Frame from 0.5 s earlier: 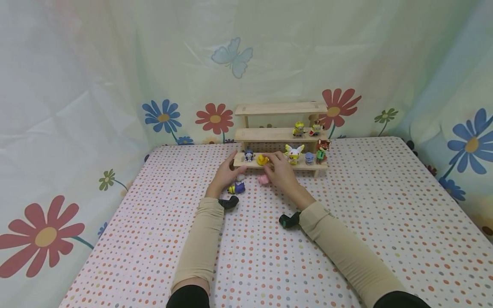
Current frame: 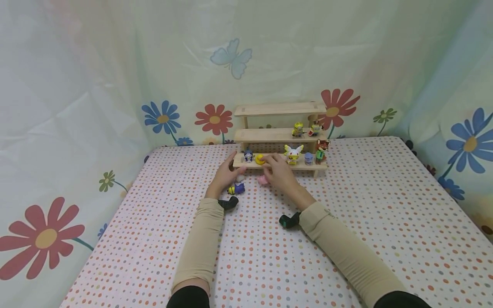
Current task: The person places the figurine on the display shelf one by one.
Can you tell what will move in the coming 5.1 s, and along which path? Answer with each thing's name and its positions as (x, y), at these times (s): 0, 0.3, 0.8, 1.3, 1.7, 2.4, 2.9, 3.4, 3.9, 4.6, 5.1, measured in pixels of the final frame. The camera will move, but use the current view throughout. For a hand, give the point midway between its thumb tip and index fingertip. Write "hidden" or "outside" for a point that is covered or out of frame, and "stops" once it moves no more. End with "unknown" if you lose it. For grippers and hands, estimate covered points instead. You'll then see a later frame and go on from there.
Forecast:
pink pig figurine: (263, 181) hidden hidden hidden (263, 172) (264, 166) (265, 162) (265, 158) (271, 161) stops
right hand: (272, 164) (262, 175) (261, 186) (270, 186) (270, 168) (270, 159) (273, 159) (273, 157) (278, 162) stops

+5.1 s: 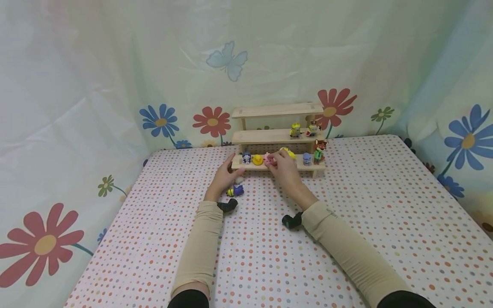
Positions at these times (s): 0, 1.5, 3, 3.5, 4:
right hand: (279, 160) (293, 154) (294, 154) (289, 146) (249, 190)

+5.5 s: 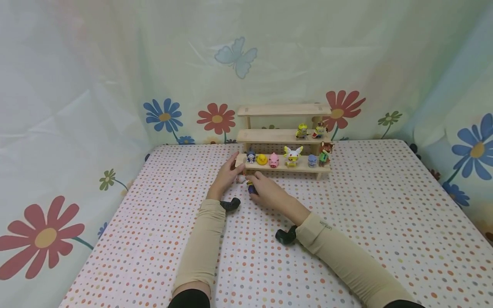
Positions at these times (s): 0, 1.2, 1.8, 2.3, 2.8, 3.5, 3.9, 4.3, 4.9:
green and purple figurine: (252, 187) (258, 183) (258, 140) (249, 130) stops
right hand: (258, 187) (264, 187) (264, 140) (258, 128) (257, 126) (253, 158) (251, 183) (249, 176) (249, 185)

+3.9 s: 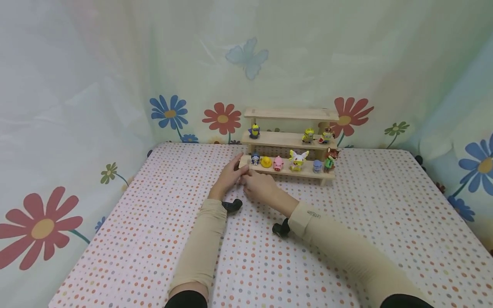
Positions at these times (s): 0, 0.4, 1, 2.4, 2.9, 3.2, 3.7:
right hand: (254, 185) (252, 177) (252, 187) (279, 137) (283, 135) (282, 134) (279, 132)

